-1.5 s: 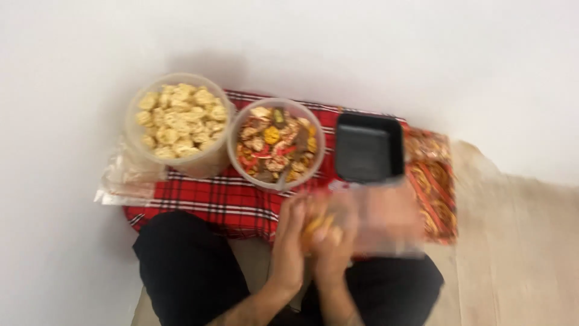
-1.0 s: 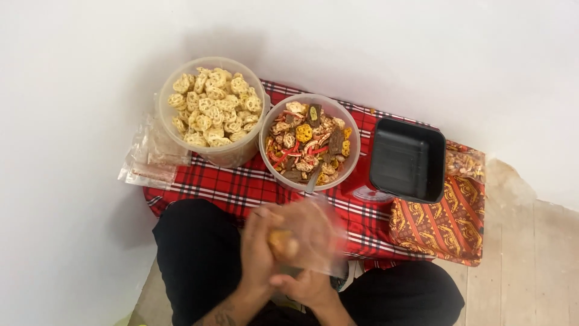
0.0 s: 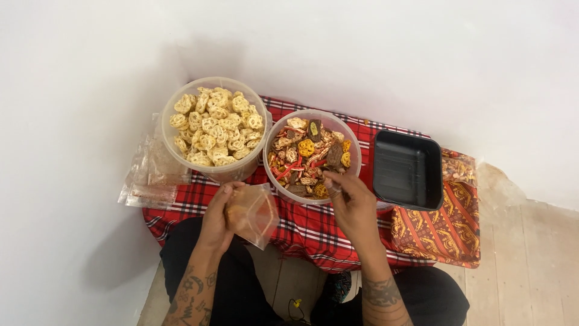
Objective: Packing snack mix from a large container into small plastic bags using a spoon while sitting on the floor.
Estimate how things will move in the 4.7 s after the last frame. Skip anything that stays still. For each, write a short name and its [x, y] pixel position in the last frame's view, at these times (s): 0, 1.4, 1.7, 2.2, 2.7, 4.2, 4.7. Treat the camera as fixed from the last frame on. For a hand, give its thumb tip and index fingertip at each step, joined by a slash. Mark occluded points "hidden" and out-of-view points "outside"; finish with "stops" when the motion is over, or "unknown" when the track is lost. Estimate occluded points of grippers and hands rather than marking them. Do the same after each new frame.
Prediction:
small clear plastic bag of snack mix: [251, 214] [254, 203] [258, 196] [261, 202] [258, 203] [238, 197] [243, 199]
metal spoon: [329, 184] [325, 169] [354, 173] [304, 200] [298, 201] [348, 186] [309, 178]
left hand: [229, 185]/[242, 184] [229, 188]/[236, 183] [230, 188]/[234, 181] [231, 193]/[237, 185] [228, 193]/[237, 185] [213, 190]/[226, 185] [216, 189]/[226, 186]
right hand: [326, 183]/[323, 174] [339, 170]/[335, 162] [373, 175]/[371, 167] [323, 204]/[308, 200] [324, 205]/[321, 195] [390, 209]/[388, 197] [306, 177]/[305, 171]

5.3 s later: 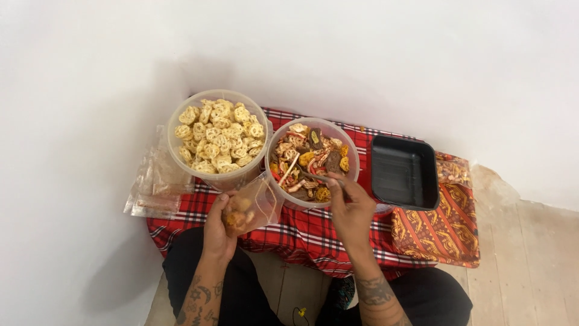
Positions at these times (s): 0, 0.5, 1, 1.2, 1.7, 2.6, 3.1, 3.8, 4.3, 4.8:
small clear plastic bag of snack mix: [251, 206] [252, 205] [251, 206] [254, 207] [259, 200] [264, 218] [261, 218] [268, 220] [280, 221] [261, 201]
metal spoon: [319, 178] [335, 181] [331, 185] [329, 187] [358, 183] [284, 228] [283, 231] [284, 221] [297, 220] [360, 191]
left hand: [225, 195]/[235, 191] [224, 195]/[235, 193] [225, 195]/[235, 193] [227, 196]/[236, 193] [229, 197]/[234, 191] [235, 202]/[248, 199] [232, 202]/[244, 198] [246, 210]/[250, 198] [274, 238]/[262, 201] [268, 221]/[250, 202]
right hand: [330, 183]/[328, 174] [358, 184]/[356, 177] [360, 185]/[358, 178] [356, 186]/[353, 180] [392, 188]/[392, 178] [305, 236]/[293, 224] [303, 242]/[289, 231] [302, 231]/[299, 219] [307, 226]/[304, 214] [386, 210]/[392, 200]

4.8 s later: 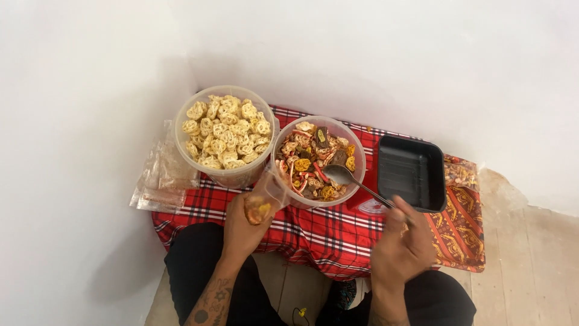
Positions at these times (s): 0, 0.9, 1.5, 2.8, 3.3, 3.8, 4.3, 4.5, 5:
metal spoon: [366, 189] [322, 181] [327, 168] [328, 169] [323, 163] [330, 169] [339, 165] [329, 165] [334, 168]
left hand: [271, 217]/[254, 198] [279, 214]/[258, 196] [281, 217]/[261, 200] [280, 222]/[262, 195] [282, 223]/[264, 195] [282, 219]/[263, 196] stops
right hand: [393, 209]/[399, 199] [324, 186]/[317, 178] [321, 169]/[320, 166] [345, 168]/[334, 164] [331, 164]/[327, 161] [349, 167]/[336, 163] [349, 163]/[348, 164] [329, 168]/[326, 163] [354, 167]/[341, 164]

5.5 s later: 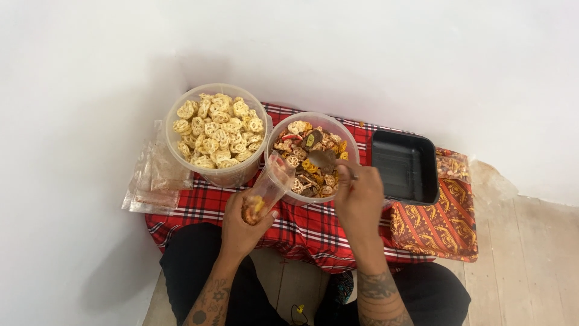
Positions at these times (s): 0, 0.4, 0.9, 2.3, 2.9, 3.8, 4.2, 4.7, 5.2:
small clear plastic bag of snack mix: [268, 190] [267, 191] [266, 191] [269, 197] [270, 203] [271, 207] [269, 206] [269, 209] [262, 201]
metal spoon: [336, 165] [328, 163] [318, 170] [362, 168] [313, 194] [299, 207] [295, 211] [291, 218] [339, 198]
left hand: [280, 214]/[257, 193] [279, 215]/[258, 195] [278, 215]/[256, 193] [279, 218]/[256, 190] [267, 224]/[260, 189] [275, 224]/[260, 192] [274, 221]/[258, 194] [271, 221]/[257, 196] [269, 211]/[250, 197]
right hand: [341, 167]/[338, 163] [334, 163]/[333, 161] [319, 171]/[316, 165] [392, 168]/[372, 165] [331, 198]/[319, 193] [317, 210]/[313, 203] [311, 217]/[305, 208] [308, 224]/[301, 219] [349, 200]/[339, 199]

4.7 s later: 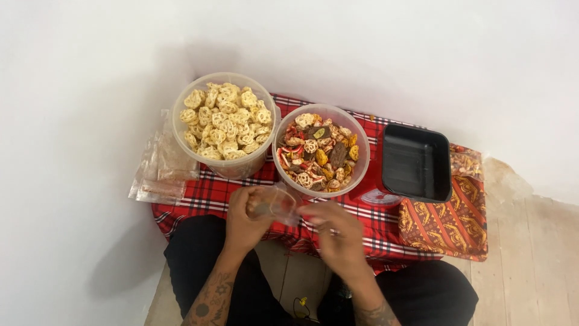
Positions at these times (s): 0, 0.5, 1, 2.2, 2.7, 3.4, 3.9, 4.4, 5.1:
metal spoon: [297, 214] [346, 195] [326, 192] [339, 172] [363, 173] [308, 201] [298, 214] [294, 217] [290, 217]
right hand: [314, 220]/[307, 216] [357, 197]/[346, 196] [321, 193]/[314, 190] [356, 171]/[351, 168] [394, 173]/[385, 171] [322, 212]/[319, 204] [312, 219]/[307, 210] [305, 227]/[301, 220] [296, 224]/[288, 213]

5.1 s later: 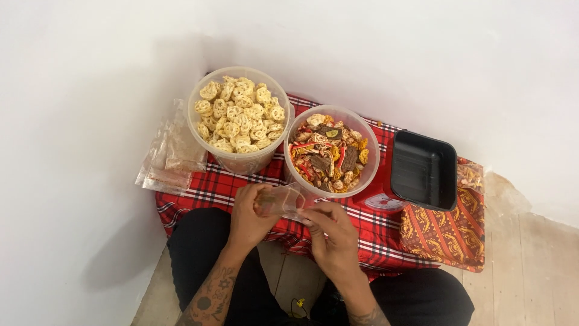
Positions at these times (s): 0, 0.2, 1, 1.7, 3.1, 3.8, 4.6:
small clear plastic bag of snack mix: [281, 202] [278, 199] [285, 211] [284, 201] [276, 197] [307, 225] [429, 272]
metal spoon: [298, 215] [315, 207] [302, 214] [304, 202] [333, 175] [333, 189] [333, 189]
left hand: [282, 215]/[270, 188] [282, 211]/[268, 188] [287, 227]/[291, 203] [244, 184]/[269, 187] [248, 181]/[257, 191] [273, 213]/[287, 212] [399, 274]/[397, 257]
right hand: [305, 222]/[298, 211] [334, 217]/[329, 211] [310, 214]/[304, 210] [328, 204]/[325, 198] [344, 179]/[340, 175] [298, 248]/[310, 234] [424, 283]/[435, 260]

